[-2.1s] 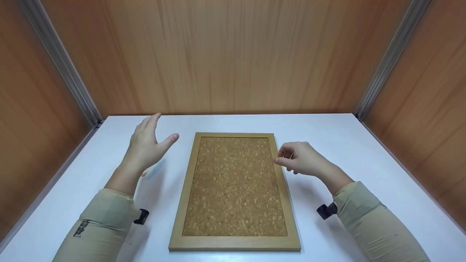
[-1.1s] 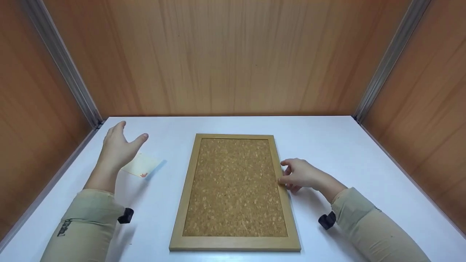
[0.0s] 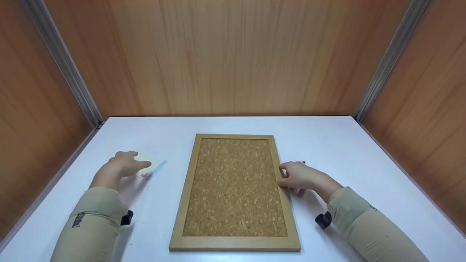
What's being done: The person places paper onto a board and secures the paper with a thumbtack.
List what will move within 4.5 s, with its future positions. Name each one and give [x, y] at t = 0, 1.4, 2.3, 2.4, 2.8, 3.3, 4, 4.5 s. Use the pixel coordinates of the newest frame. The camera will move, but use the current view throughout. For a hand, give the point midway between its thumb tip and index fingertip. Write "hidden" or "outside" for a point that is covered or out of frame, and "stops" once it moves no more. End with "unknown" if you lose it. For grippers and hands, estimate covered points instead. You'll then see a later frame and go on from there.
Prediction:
cream note paper with blue stripe: [148, 165] [149, 172] [151, 171] [151, 171] [150, 171] [150, 169] [146, 164] [143, 150]
left hand: [138, 158] [135, 166] [140, 176] [139, 177] [138, 176] [138, 178] [131, 163] [123, 143]

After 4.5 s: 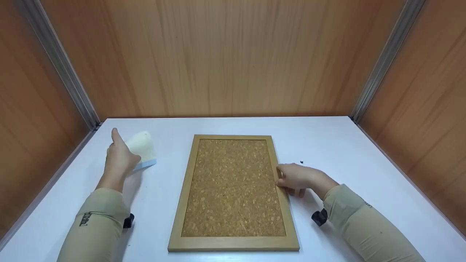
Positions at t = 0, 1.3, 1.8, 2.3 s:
cream note paper with blue stripe: [141, 151] [143, 125] [159, 125] [175, 126]
left hand: [120, 144] [135, 127] [151, 127] [167, 129]

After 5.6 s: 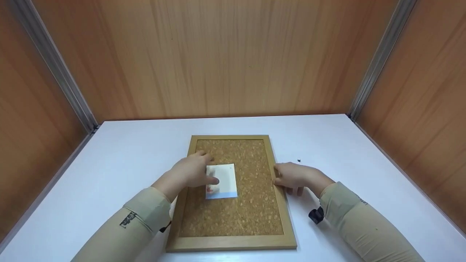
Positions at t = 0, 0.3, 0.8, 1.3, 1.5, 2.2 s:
left hand: [213, 171] [211, 176] [209, 186] stops
right hand: [271, 180] [271, 181] [272, 181] [272, 180] [271, 180] [290, 138]

